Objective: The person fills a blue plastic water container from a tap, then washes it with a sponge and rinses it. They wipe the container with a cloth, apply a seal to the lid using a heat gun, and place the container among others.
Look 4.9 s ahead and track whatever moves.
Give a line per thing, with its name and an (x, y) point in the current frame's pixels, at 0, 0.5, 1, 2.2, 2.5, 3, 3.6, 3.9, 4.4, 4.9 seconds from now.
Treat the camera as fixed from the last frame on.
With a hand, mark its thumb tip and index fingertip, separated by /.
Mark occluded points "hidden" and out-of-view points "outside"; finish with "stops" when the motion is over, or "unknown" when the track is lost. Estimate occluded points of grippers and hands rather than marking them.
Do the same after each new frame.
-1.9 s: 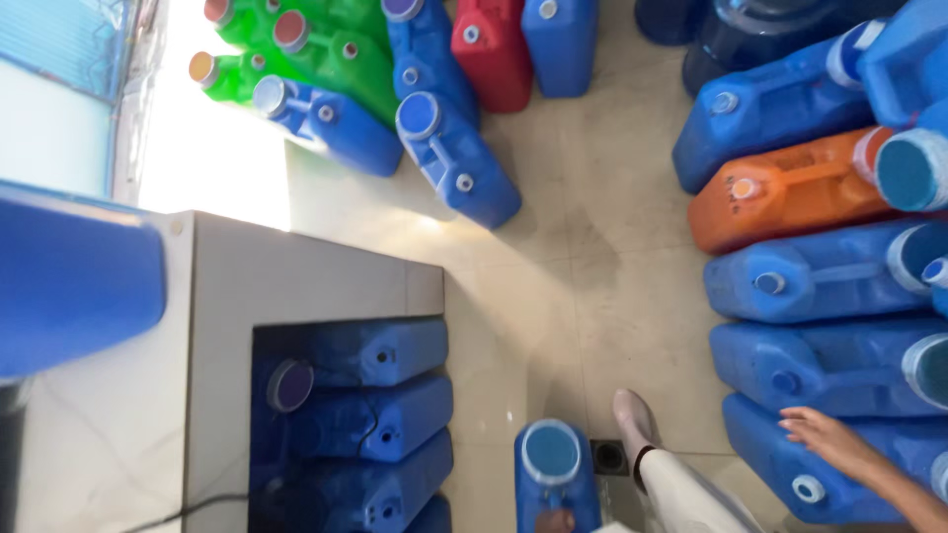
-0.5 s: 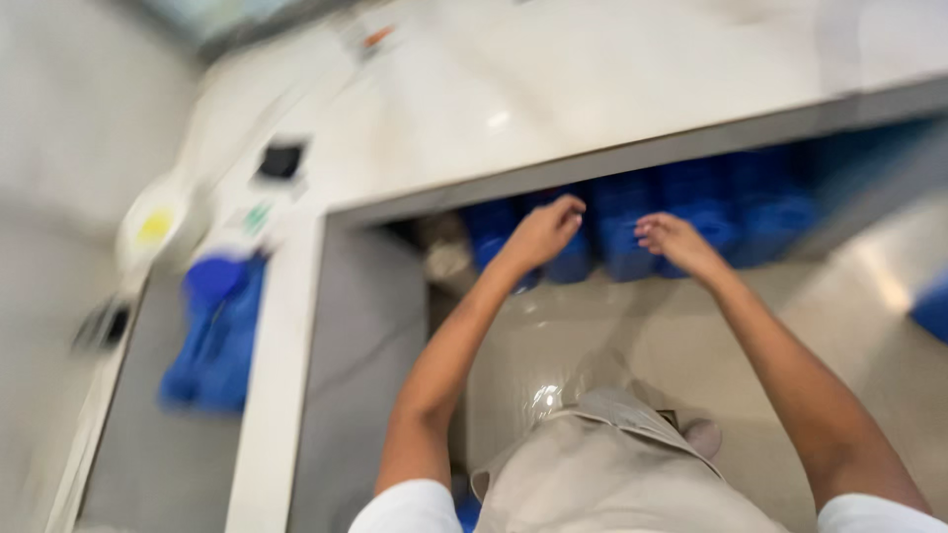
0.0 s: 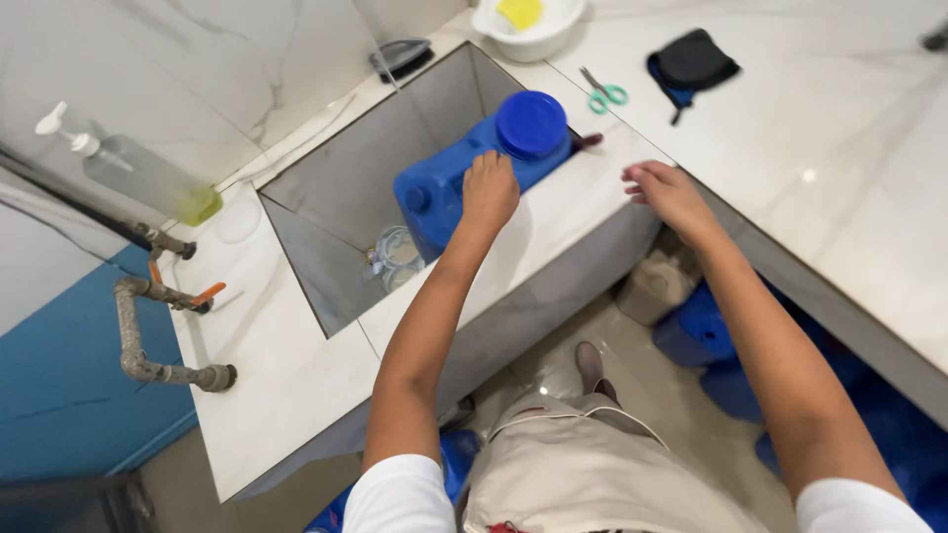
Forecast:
blue water container with yellow tie: (462, 185) (468, 198) (461, 186) (430, 199) (420, 215) (413, 233) (415, 235) (425, 222) (417, 237) (408, 225)
round dark blue lid: (530, 123) (486, 107) (470, 69) (352, 138) (322, 172) (312, 182) (314, 183) (364, 145) (371, 264) (351, 244)
yellow sponge: (520, 12) (518, 26) (430, 91) (374, 201) (357, 234) (436, 173) (468, 201) (372, 118) (356, 134) (382, 132)
left hand: (512, 181)/(509, 172) (466, 191)/(444, 185) (454, 162)/(431, 164) (397, 215)/(385, 235) (376, 232)/(383, 254) (355, 255)/(370, 276) (337, 261)/(367, 280) (370, 231)/(372, 244) (374, 222)/(343, 216) (398, 216)/(387, 218)
right hand: (636, 172)/(624, 175) (517, 64)/(524, 36) (448, 132)/(441, 118) (421, 254)/(413, 251) (429, 281)/(412, 275) (454, 215)/(449, 208) (471, 235)/(486, 222) (411, 161)/(412, 161) (384, 196)/(386, 178) (396, 166)/(402, 172)

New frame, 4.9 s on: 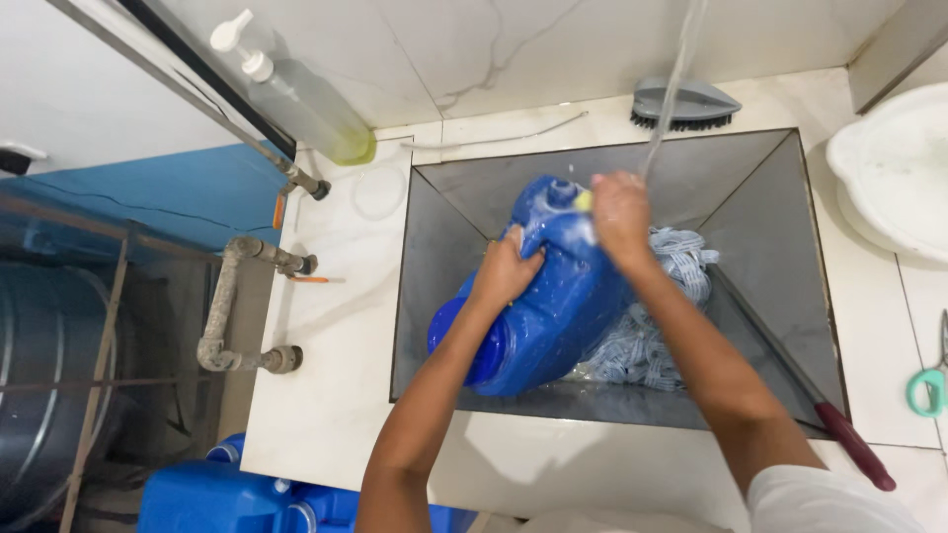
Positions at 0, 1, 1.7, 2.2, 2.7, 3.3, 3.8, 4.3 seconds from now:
blue water container with yellow tie: (545, 289) (536, 284) (564, 257) (598, 250) (612, 241) (574, 263) (571, 266) (629, 234)
round dark blue lid: (464, 341) (474, 340) (533, 303) (545, 298) (584, 297) (621, 180) (571, 171) (707, 175)
yellow sponge: (585, 200) (629, 282) (602, 253) (916, 185) stops
left hand: (544, 249)/(532, 239) (493, 215)/(473, 220) (558, 177)/(527, 175) (631, 188)/(602, 176) (635, 170)/(608, 167) (571, 198)/(549, 209) (548, 234)/(533, 243) (653, 193)/(633, 157)
right hand: (580, 181)/(583, 186) (605, 255)/(613, 260) (619, 257)/(595, 243) (709, 120)/(698, 109) (636, 99)/(625, 120) (638, 96)/(626, 113) (641, 108)/(635, 120) (634, 89)/(620, 106)

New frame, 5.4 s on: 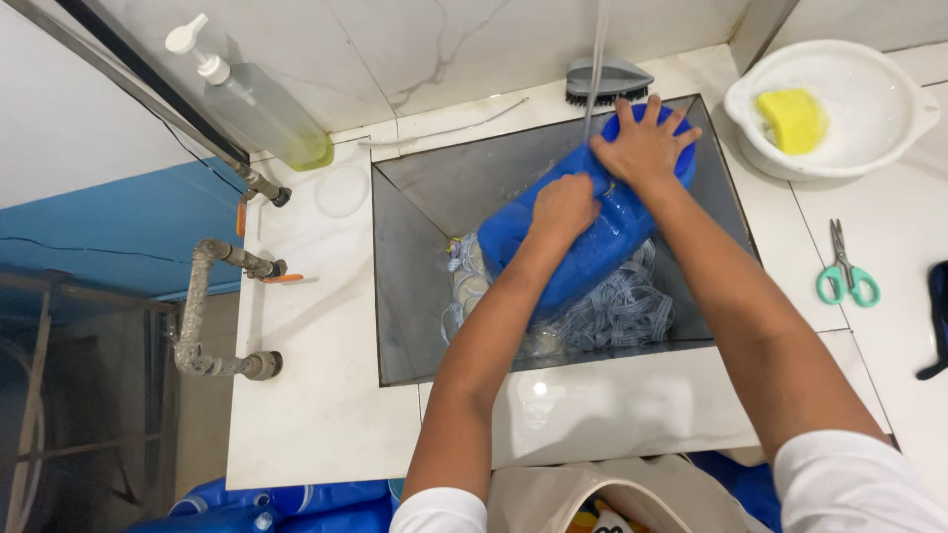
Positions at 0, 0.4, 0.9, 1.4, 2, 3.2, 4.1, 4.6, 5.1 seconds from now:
blue water container with yellow tie: (581, 219) (575, 235) (588, 224) (567, 235) (576, 246) (541, 232) (548, 231) (541, 237) (475, 255)
round dark blue lid: (649, 144) (651, 211) (660, 177) (659, 148) (553, 135) (802, 268) stops
left hand: (596, 206)/(582, 195) (568, 213)/(560, 204) (579, 199)/(575, 193) (550, 212)/(547, 207) (597, 244)/(576, 215) (540, 189)/(518, 207) (535, 207)/(522, 192) (524, 232)/(511, 222) (439, 270)/(428, 259)
right hand: (590, 143)/(618, 100) (606, 236)/(602, 213) (609, 212)/(613, 183) (650, 151)/(619, 106) (585, 93)/(577, 83) (790, 211)/(785, 214) (577, 77)/(562, 102) (575, 90)/(571, 112) (574, 115)/(568, 130)

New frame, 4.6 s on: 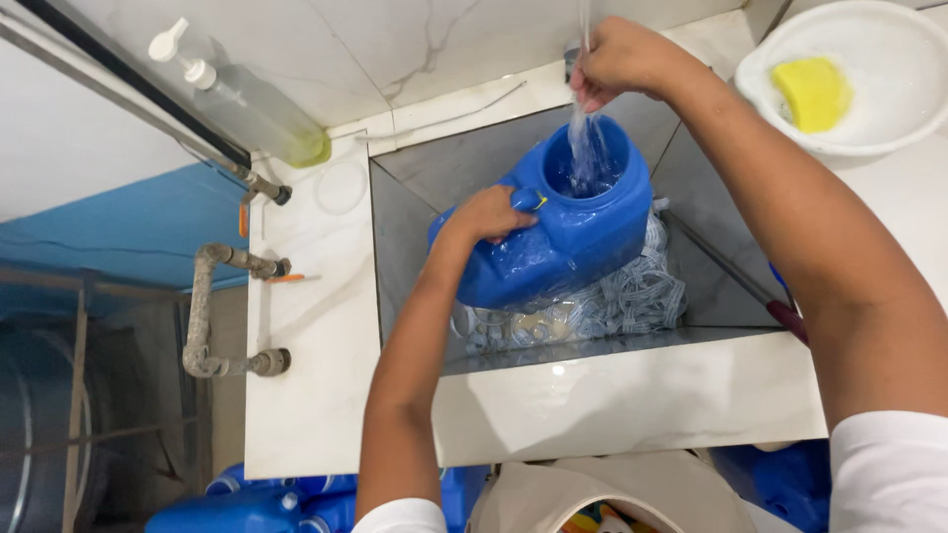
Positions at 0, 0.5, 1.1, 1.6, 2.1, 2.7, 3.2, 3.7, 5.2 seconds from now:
blue water container with yellow tie: (548, 222) (477, 247) (385, 210) (405, 221) (467, 198) (576, 214) (593, 220) (568, 213) (568, 220)
yellow sponge: (812, 92) (812, 92) (812, 92) (812, 92) (812, 92) (812, 92) (812, 92) (812, 92) (797, 77)
left hand: (530, 218)/(517, 208) (441, 263)/(429, 253) (298, 192)/(260, 226) (326, 223)/(285, 257) (420, 208)/(407, 205) (574, 206)/(547, 188) (599, 215)/(573, 195) (545, 180)/(536, 166) (574, 184)/(549, 169)
right hand: (578, 67)/(575, 91) (579, 93)/(574, 109) (554, 128)/(550, 138) (558, 112)/(545, 122) (566, 88)/(569, 96) (541, 148)/(559, 161) (553, 82)/(560, 102) (603, 201)/(645, 178) (775, 96)/(788, 62)

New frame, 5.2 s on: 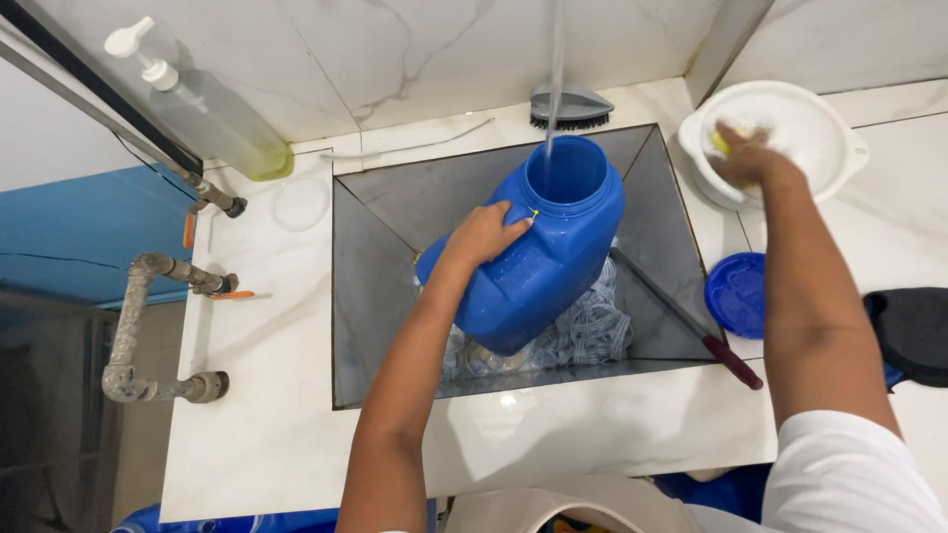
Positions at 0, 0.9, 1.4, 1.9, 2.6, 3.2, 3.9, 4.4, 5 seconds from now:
blue water container with yellow tie: (526, 252) (532, 255) (535, 283) (543, 291) (562, 268) (567, 262) (572, 273) (548, 283) (529, 274)
yellow sponge: (724, 141) (655, 226) (604, 288) (617, 320) hidden hidden hidden (616, 308) (559, 232)
left hand: (533, 218)/(510, 203) (537, 238)/(516, 228) (551, 292)/(529, 267) (571, 330)/(549, 306) (571, 358)/(573, 353) (582, 369)/(580, 364) (583, 373)/(568, 352) (566, 341)/(541, 319) (541, 269)/(508, 262)
right hand: (707, 155)/(717, 127) (547, 177)/(550, 183) (545, 252)/(551, 261) (629, 291)/(608, 290) (587, 236)/(577, 221) (556, 217)/(541, 205) (553, 251)/(536, 246) (611, 269)/(591, 261) (554, 216)/(547, 220)

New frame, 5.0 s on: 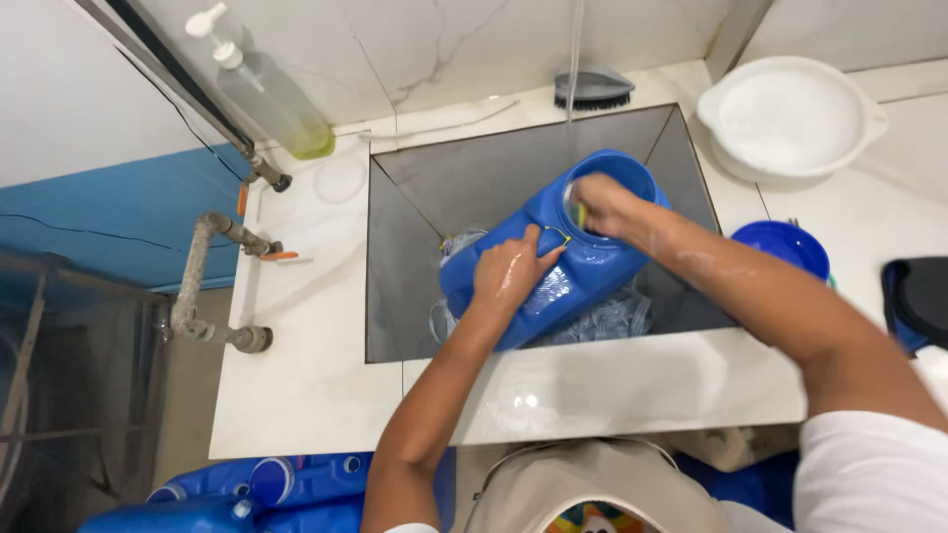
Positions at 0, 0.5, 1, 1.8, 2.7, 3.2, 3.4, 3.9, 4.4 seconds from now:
blue water container with yellow tie: (551, 255) (553, 243) (544, 244) (538, 240) (544, 239) (543, 240) (558, 229) (559, 231) (515, 217)
yellow sponge: (581, 212) (565, 152) (801, 129) stops
left hand: (563, 249)/(531, 243) (561, 222)/(533, 218) (542, 213)/(516, 212) (532, 211)/(508, 214) (539, 211)/(515, 212) (533, 209)/(510, 205) (555, 192)/(534, 170) (572, 175)/(549, 182) (424, 267)/(441, 281)
right hand: (577, 204)/(570, 208) (574, 153)/(568, 160) (563, 101)/(559, 115) (559, 135)/(552, 143) (567, 92)/(553, 98) (572, 108)/(564, 121) (561, 85)/(547, 93) (582, 188)/(575, 139) (505, 168)/(507, 115)

